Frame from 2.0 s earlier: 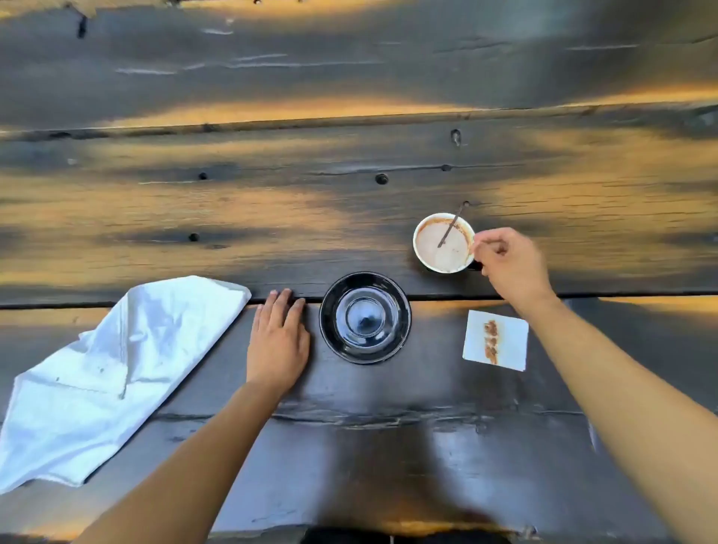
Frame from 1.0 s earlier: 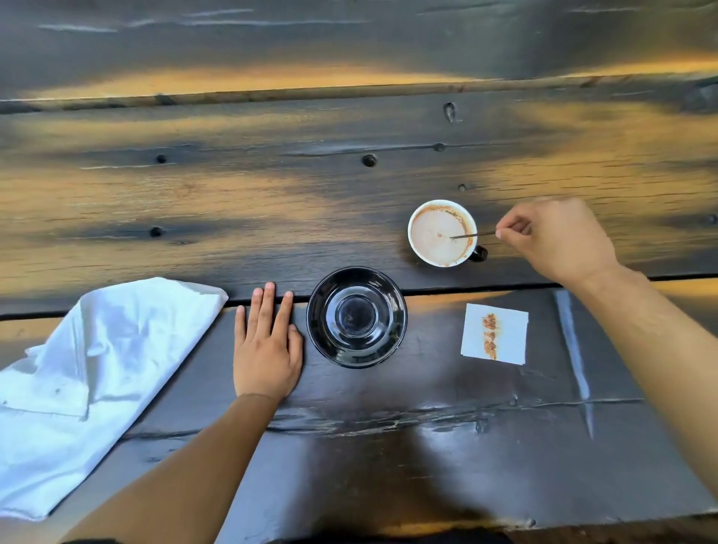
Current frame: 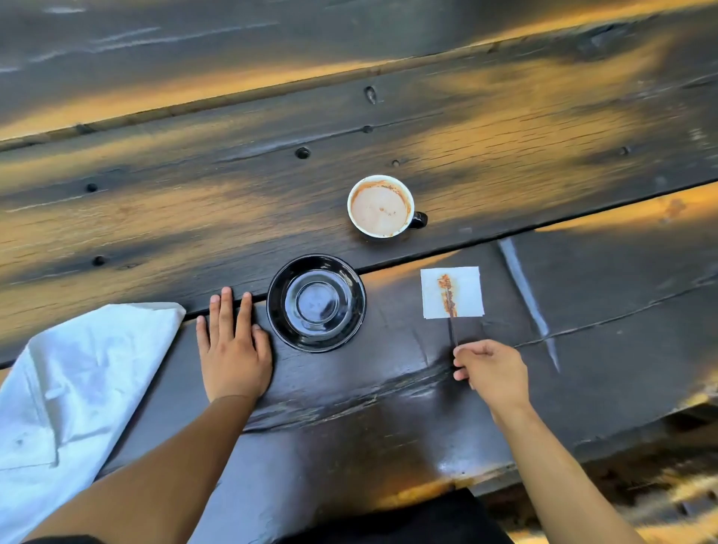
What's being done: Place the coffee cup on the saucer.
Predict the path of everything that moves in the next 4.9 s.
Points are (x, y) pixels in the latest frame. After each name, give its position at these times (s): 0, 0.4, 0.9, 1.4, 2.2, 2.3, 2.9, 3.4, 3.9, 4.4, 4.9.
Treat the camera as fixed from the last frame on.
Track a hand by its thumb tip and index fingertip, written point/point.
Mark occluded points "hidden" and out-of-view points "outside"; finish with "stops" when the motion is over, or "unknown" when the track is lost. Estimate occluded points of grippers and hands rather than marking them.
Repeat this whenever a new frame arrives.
black and white coffee cup: (380, 207) (380, 207) (380, 207) (380, 205) (362, 221) (352, 233) (313, 292) (312, 298) stops
right hand: (461, 357)/(454, 357) (456, 342)/(456, 349) (432, 209)/(423, 210) (415, 206)/(422, 230) (402, 224)/(414, 248) (389, 234)/(404, 260) (351, 277)/(373, 302) (351, 284)/(373, 307) (351, 283)/(355, 306) (361, 275)/(351, 284) (387, 334)/(378, 327)

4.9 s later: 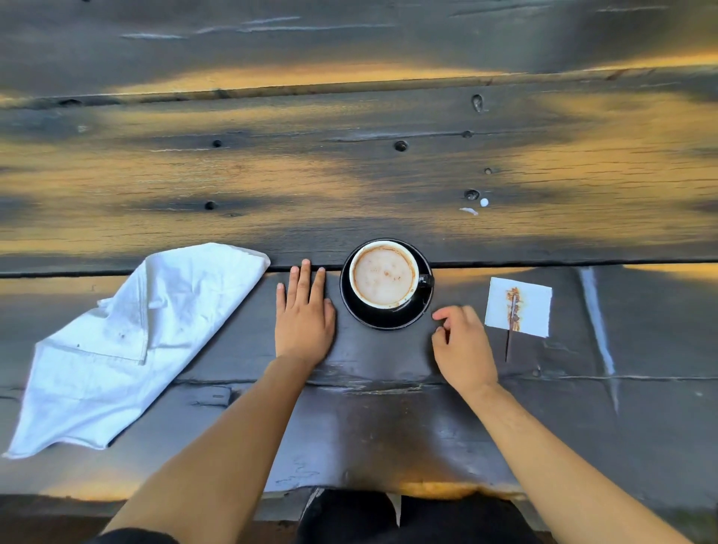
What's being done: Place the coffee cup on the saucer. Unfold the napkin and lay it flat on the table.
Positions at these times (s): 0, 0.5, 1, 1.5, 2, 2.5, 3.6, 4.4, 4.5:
white cloth napkin: (137, 339) (137, 339) (137, 339) (137, 339) (137, 339) (137, 339) (151, 342) (189, 343) (199, 351)
left hand: (325, 303)/(317, 275) (301, 439)/(297, 421) outside outside outside (57, 520)/outside (33, 426)/(15, 425) (38, 425)/(23, 435) (44, 429)/(18, 450)
right hand: (445, 331)/(436, 322) (450, 438)/(445, 426) (467, 530)/(465, 515) outside (297, 520)/(301, 532) (220, 489)/(215, 505) (135, 339)/(146, 347) (227, 379)/(227, 384) (244, 406)/(248, 411)

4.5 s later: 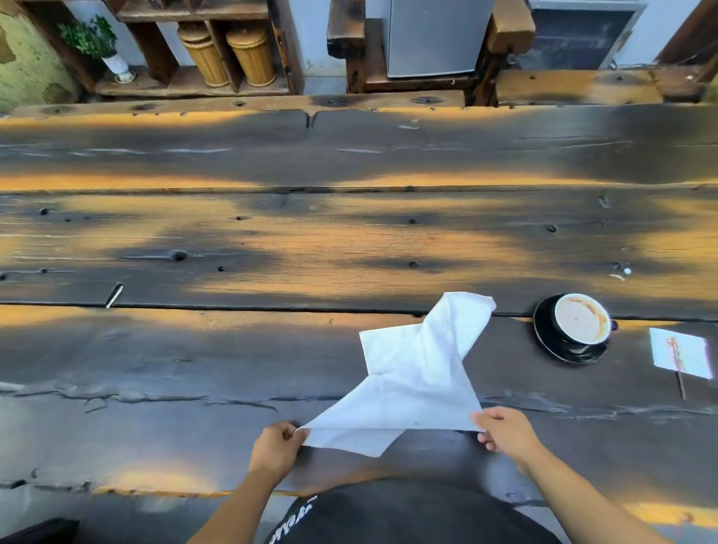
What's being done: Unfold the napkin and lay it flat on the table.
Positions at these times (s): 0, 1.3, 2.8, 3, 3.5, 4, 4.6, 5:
white cloth napkin: (411, 378) (385, 148) (375, 345) stops
left hand: (303, 434)/(293, 449) (246, 195)/(240, 185) (279, 350)/(276, 360) (301, 309)/(298, 306) (315, 281)/(314, 265) stops
right hand: (475, 421)/(477, 426) (487, 190)/(477, 186) (425, 359)/(427, 360) (375, 317)/(379, 308) (322, 276)/(325, 263) (394, 279)/(405, 258) (316, 277)/(320, 263) (380, 280)/(386, 259)

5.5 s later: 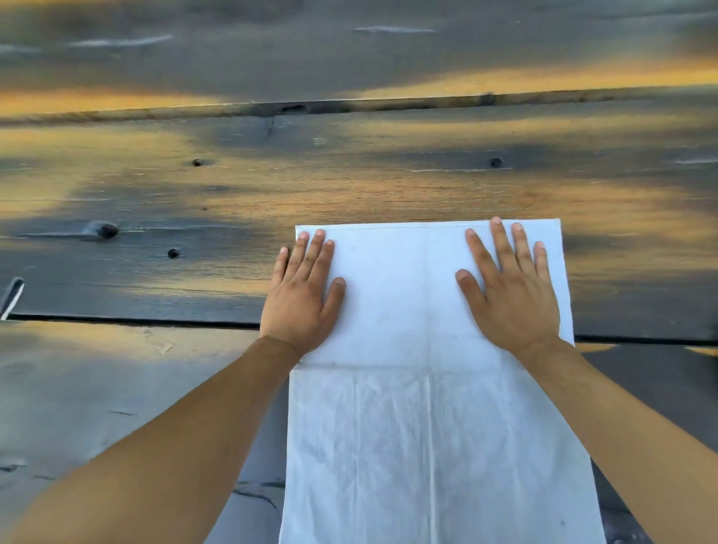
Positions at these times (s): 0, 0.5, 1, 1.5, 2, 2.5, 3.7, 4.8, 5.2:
white cloth napkin: (430, 370) (436, 385) (431, 393) (423, 378) stops
left hand: (336, 278)/(326, 241) (319, 320)/(315, 283) (320, 326)/(309, 281) (346, 308)/(329, 263) (347, 351)/(334, 303) (338, 382)/(324, 331) (347, 468)/(337, 414) (323, 376)/(307, 329) (364, 310)/(350, 266)
right hand: (467, 273)/(480, 233) (337, 313)/(341, 274) (412, 331)/(418, 290) (462, 313)/(480, 280) (419, 346)/(426, 303) (415, 368)/(424, 322) (446, 463)/(456, 410) (503, 376)/(519, 332) (446, 314)/(452, 272)

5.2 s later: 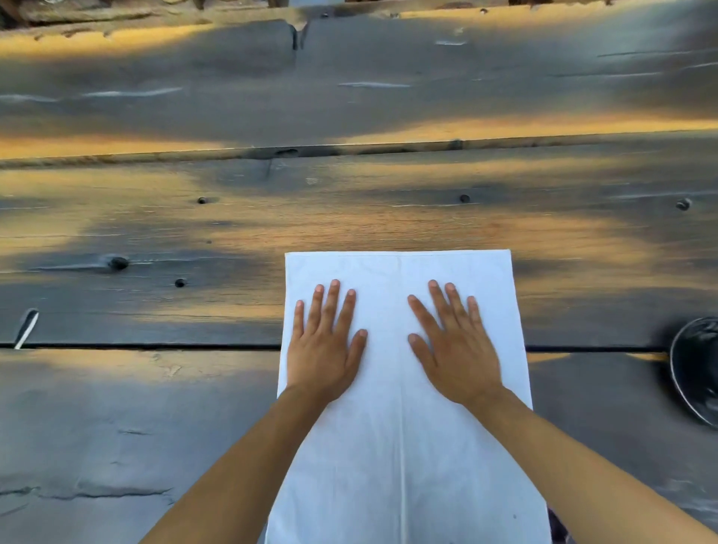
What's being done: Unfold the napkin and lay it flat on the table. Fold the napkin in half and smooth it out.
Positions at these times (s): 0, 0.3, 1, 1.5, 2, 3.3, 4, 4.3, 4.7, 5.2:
white cloth napkin: (402, 387) (402, 387) (400, 385) (400, 352) (398, 345) (394, 369) stops
left hand: (354, 331)/(340, 291) (336, 322)/(326, 288) (285, 259)/(290, 253) (273, 212)/(273, 229) (236, 280)/(243, 282) (262, 439)/(263, 432) (268, 354)/(262, 339) (291, 331)/(285, 300) (296, 334)/(283, 297) (296, 333)/(284, 295)
right hand: (426, 332)/(430, 295) (471, 320)/(478, 286) (507, 257)/(504, 252) (534, 210)/(525, 216) (573, 280)/(561, 284) (536, 444)/(532, 444) (446, 358)/(450, 342) (302, 321)/(306, 291) (311, 330)/(327, 292) (447, 320)/(474, 290)

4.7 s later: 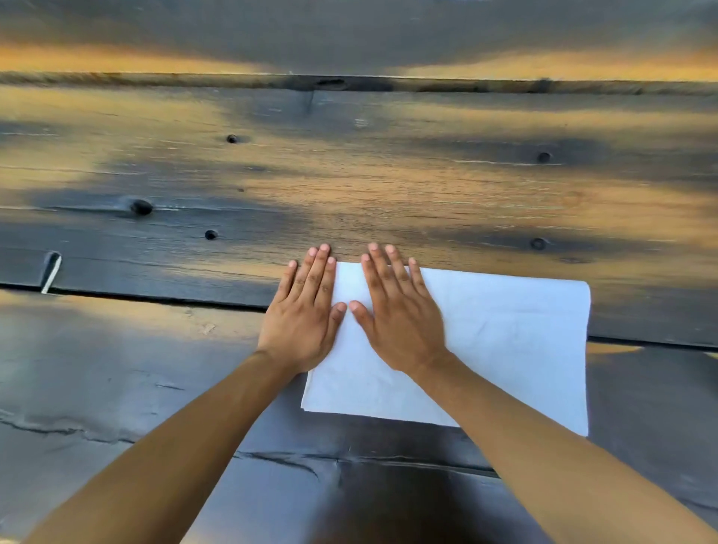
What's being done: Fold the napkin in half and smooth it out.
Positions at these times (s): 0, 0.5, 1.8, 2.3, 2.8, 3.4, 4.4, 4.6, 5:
white cloth napkin: (451, 344) (451, 344) (451, 344) (451, 344) (451, 344) (451, 344) (451, 344) (446, 348) (428, 361)
left hand: (338, 301)/(325, 258) (339, 300)/(326, 257) (340, 301)/(325, 258) (340, 301)/(326, 257) (343, 366)/(335, 321) (347, 367)/(334, 319) (332, 369)/(298, 335) (317, 381)/(300, 362) (408, 433)/(414, 404)
right hand: (356, 299)/(374, 257) (509, 300)/(541, 267) (363, 297)/(385, 258) (525, 307)/(547, 270) (344, 359)/(352, 316) (453, 362)/(476, 318) (569, 398)/(595, 376) (573, 412)/(596, 391) (537, 435)/(554, 460)

